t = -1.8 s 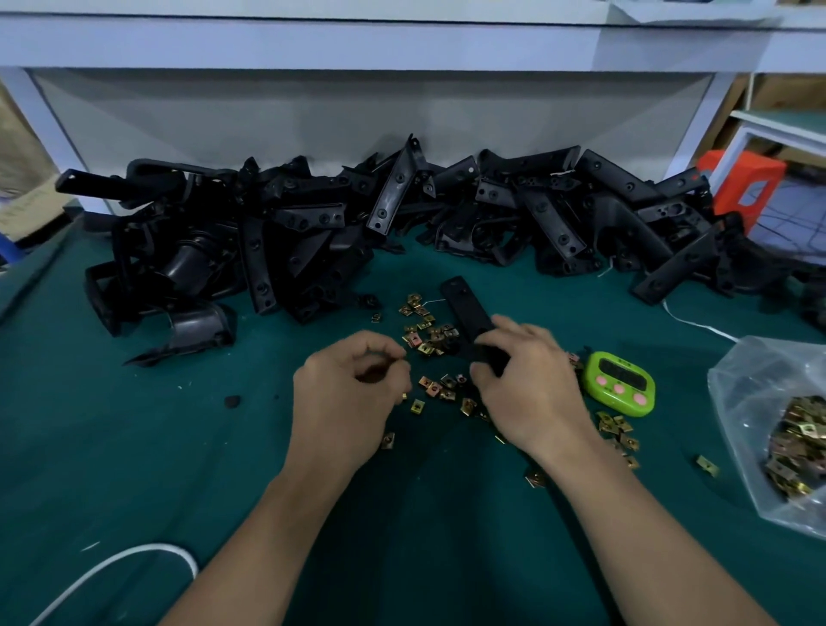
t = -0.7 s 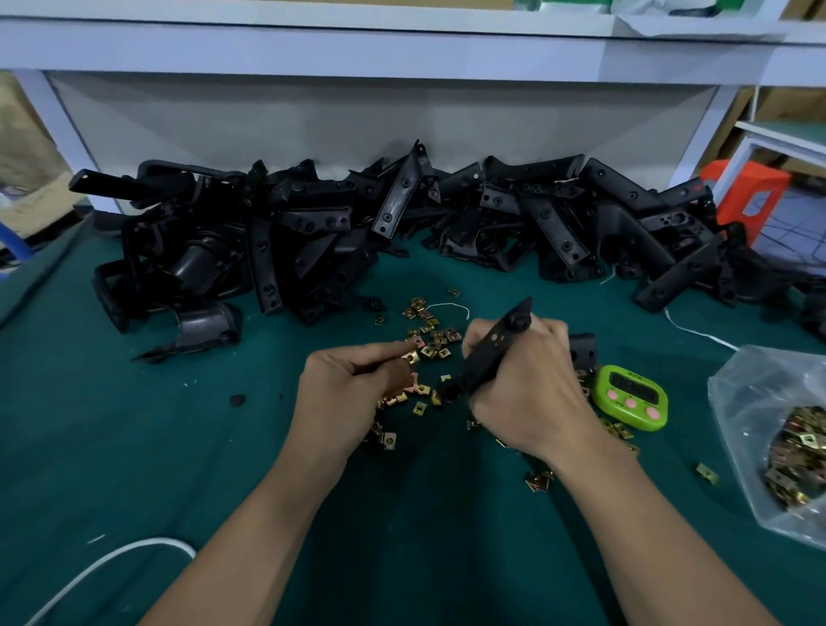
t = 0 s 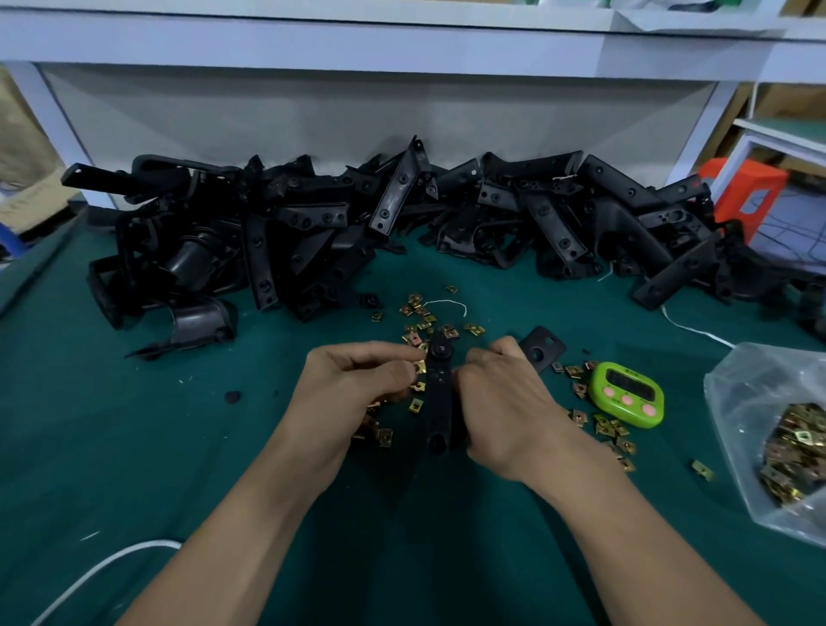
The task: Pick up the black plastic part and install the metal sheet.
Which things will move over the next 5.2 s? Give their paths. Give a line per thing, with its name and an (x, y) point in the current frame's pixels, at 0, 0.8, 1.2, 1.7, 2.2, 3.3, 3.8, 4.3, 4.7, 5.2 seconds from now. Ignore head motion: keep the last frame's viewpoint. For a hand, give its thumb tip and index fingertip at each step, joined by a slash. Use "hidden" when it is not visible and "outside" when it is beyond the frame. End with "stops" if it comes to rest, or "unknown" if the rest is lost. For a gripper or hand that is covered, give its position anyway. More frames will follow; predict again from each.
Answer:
black plastic bracket: (447, 391) (445, 400) (438, 405) (428, 416) (471, 364) (458, 373) (457, 380) (457, 381) (457, 381) (452, 389)
brass metal clip: (421, 367) (423, 383) (422, 389) (421, 398) (474, 333) (459, 342) (456, 348) (453, 351) (454, 350) (448, 362)
brass metal clip: hidden hidden hidden hidden hidden (436, 386) (441, 400) (439, 402) (435, 398) (438, 410)
left hand: (416, 372)/(422, 357) (418, 392)/(429, 357) (415, 399)/(421, 348) (416, 403)/(424, 358) (420, 405)/(426, 391) (436, 386)/(439, 363) (443, 396)/(448, 381) (439, 395)/(438, 372) (436, 390)/(431, 355) (443, 402)/(439, 367)
right hand: (465, 415)/(463, 416) (465, 407)/(459, 415) (450, 398)/(458, 415) (442, 405)/(451, 422) (497, 392)/(493, 388) (476, 397)/(475, 399) (474, 397)/(477, 399) (476, 394)/(479, 400) (480, 395)/(481, 401) (470, 395)/(474, 405)

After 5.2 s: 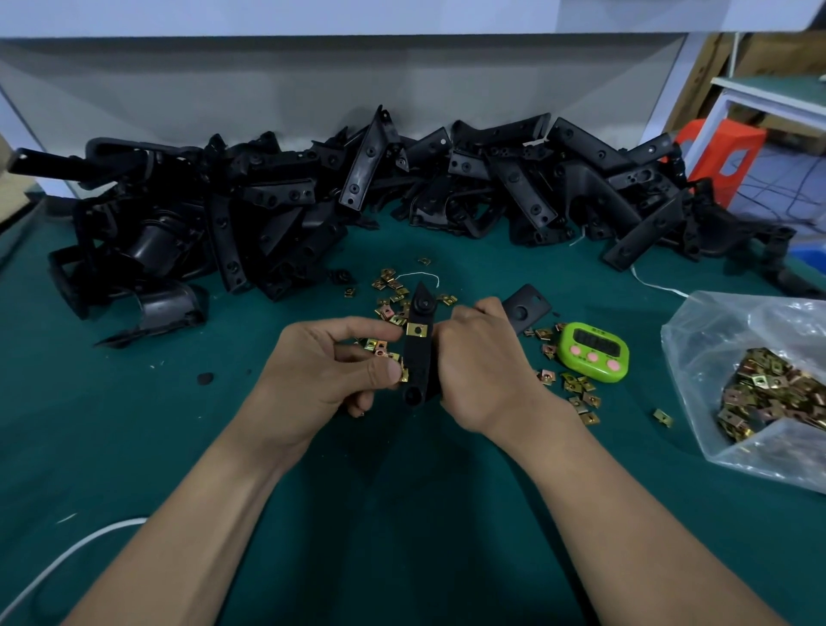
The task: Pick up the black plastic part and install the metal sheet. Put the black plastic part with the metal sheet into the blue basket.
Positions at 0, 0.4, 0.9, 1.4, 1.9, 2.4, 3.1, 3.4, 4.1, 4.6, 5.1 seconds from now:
black plastic bracket: (422, 356) (417, 361) (434, 326) outside hidden hidden hidden hidden hidden hidden hidden
black plastic bracket: (448, 210) (448, 210) (448, 210) (448, 210) (448, 210) (448, 210) (448, 210) (448, 210) (456, 205) (498, 201) (450, 310)
brass metal clip: (417, 330) (410, 342) (430, 296) hidden hidden hidden hidden hidden hidden hidden hidden
brass metal clip: (403, 374) (412, 360) (423, 343) hidden hidden hidden hidden hidden hidden hidden hidden
left hand: (406, 366)/(403, 334) (426, 378)/(419, 321) (428, 354)/(424, 305) outside outside (699, 250)/(751, 242) (407, 355)/(398, 326) (395, 346)/(402, 339) (354, 325)/(348, 274) (375, 328)/(376, 310) (385, 342)/(391, 306)
right hand: (441, 362)/(442, 370) (433, 363)/(442, 375) (461, 349)/(463, 354) outside outside (809, 276)/(789, 254) (469, 264)/(475, 211) (456, 246)/(472, 207) (468, 233)/(472, 220) (537, 198)/(528, 207) (475, 273)/(442, 276)

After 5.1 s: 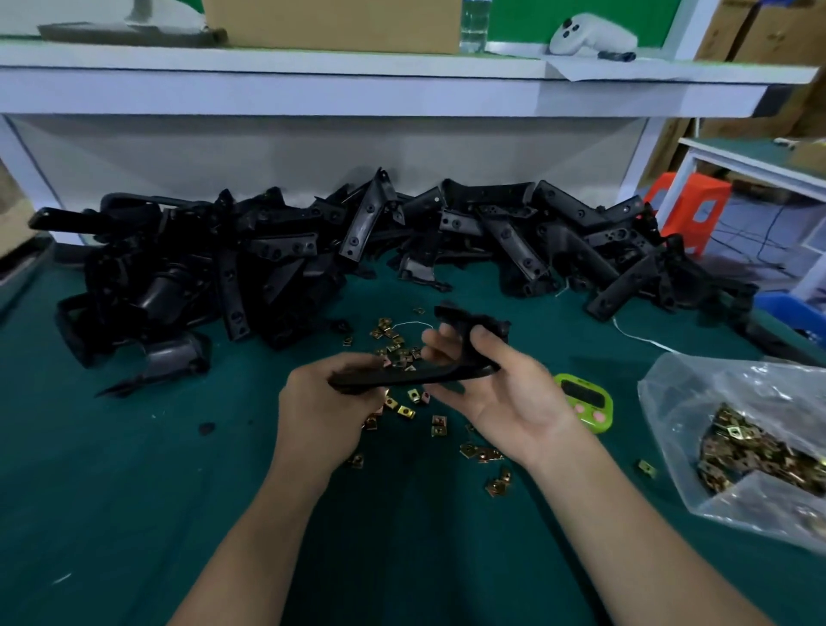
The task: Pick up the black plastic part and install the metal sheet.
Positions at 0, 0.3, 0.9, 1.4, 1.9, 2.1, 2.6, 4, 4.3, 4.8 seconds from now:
black plastic bracket: (445, 365) (473, 342) (445, 383) (423, 375) (435, 369) (430, 371) (439, 373) (446, 372) (436, 376) (455, 359)
left hand: (384, 393)/(390, 360) (354, 370)/(353, 349) (342, 372)/(364, 355) (381, 378)/(376, 352) (381, 389)/(400, 376) (387, 391)/(399, 377) (392, 391)/(412, 384) (405, 393)/(408, 366) (357, 382)/(365, 338) (408, 406)/(428, 376)
right hand: (468, 331)/(438, 333) (463, 344)/(448, 329) (419, 419)/(430, 372) (419, 416)/(428, 390) (420, 388)/(425, 379) (412, 390)/(411, 382) (417, 396)/(416, 385) (415, 393)/(426, 395) (424, 404)/(434, 399) (431, 373)/(429, 378)

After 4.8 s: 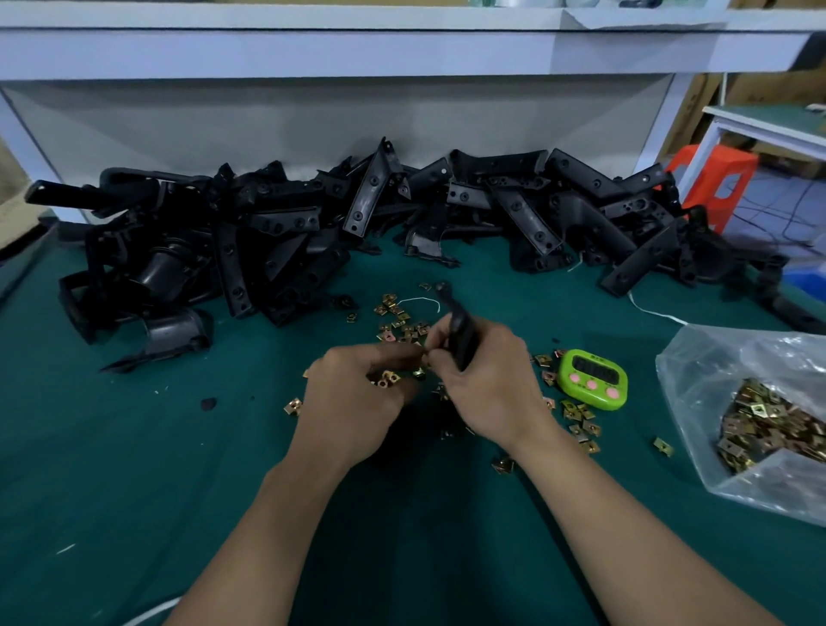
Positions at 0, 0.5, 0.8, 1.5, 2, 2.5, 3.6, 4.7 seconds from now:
black plastic bracket: (461, 333) (474, 324) (462, 339) (449, 359) (439, 349) (426, 359) (420, 376) (459, 350)
brass metal clip: (425, 359) (425, 355) (416, 355) (390, 334) (405, 342) (402, 342) (401, 352) (457, 320)
left hand: (412, 382)/(433, 350) (426, 365)/(429, 349) (421, 366)/(418, 349) (394, 345)/(391, 332) (398, 340)/(400, 332) (394, 341)/(400, 335) (400, 352)/(398, 344) (384, 384)/(405, 367)
right hand: (436, 347)/(434, 352) (442, 342)/(433, 347) (428, 370)/(431, 362) (463, 389)/(448, 387) (437, 378)/(450, 363) (428, 401)/(435, 381) (456, 392)/(446, 393) (491, 379)/(480, 378)

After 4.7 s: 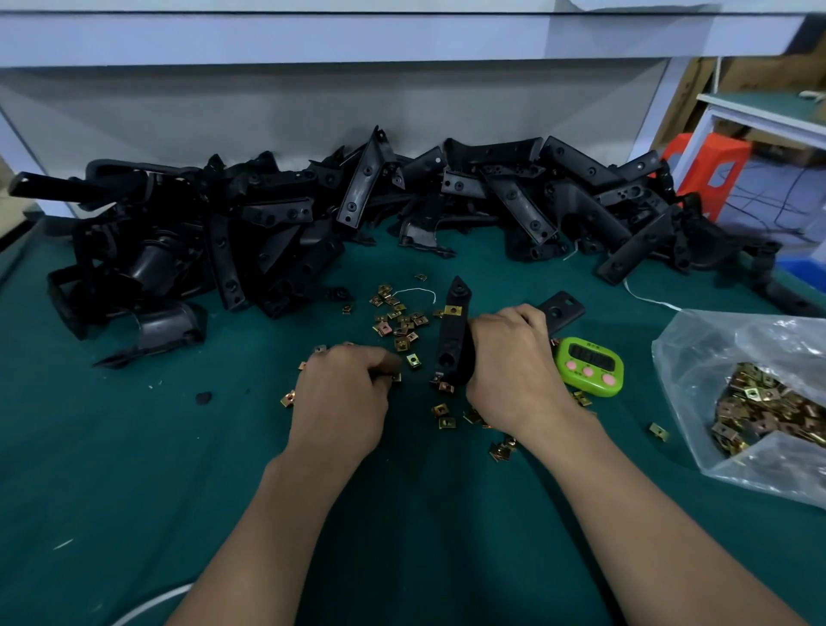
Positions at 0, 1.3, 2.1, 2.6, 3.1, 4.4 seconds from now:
black plastic bracket: (456, 339) (446, 340) (447, 340) (447, 342) (436, 365) (430, 333)
brass metal clip: (453, 310) (442, 311) (443, 310) (442, 314) (421, 338) (414, 303)
brass metal clip: hidden (387, 328) (427, 350) (428, 356) (420, 384) hidden
left hand: (381, 375)/(401, 358) (375, 332)/(388, 337) (419, 356)/(426, 338) (424, 362)/(429, 346) (411, 400)/(423, 371) (433, 349)/(421, 297)
right hand: (487, 369)/(477, 368) (477, 371)/(465, 368) (468, 366)/(462, 365) (471, 371)/(463, 362) (464, 370)/(452, 374) (461, 356)/(451, 345)

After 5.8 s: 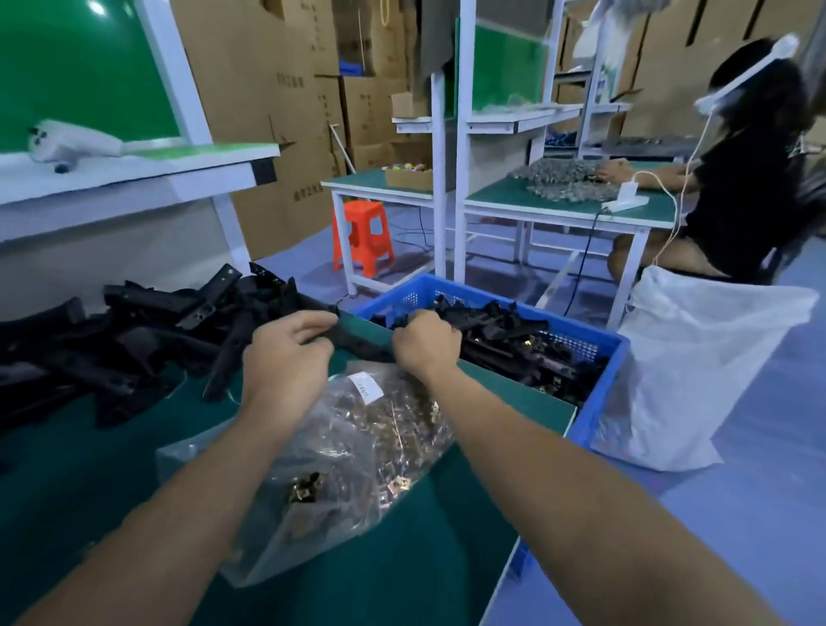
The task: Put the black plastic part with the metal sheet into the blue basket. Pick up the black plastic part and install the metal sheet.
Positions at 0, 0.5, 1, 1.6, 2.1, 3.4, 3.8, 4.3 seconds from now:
black plastic bracket: (161, 342) (161, 342) (161, 342) (122, 362) outside outside outside outside
left hand: (323, 344)/(343, 318) (44, 461)/(61, 442) outside outside outside outside outside outside
right hand: (404, 336)/(406, 342) (203, 367)/(214, 370) (93, 432)/(100, 373) (103, 399)/(115, 383) (24, 565)/outside outside outside outside

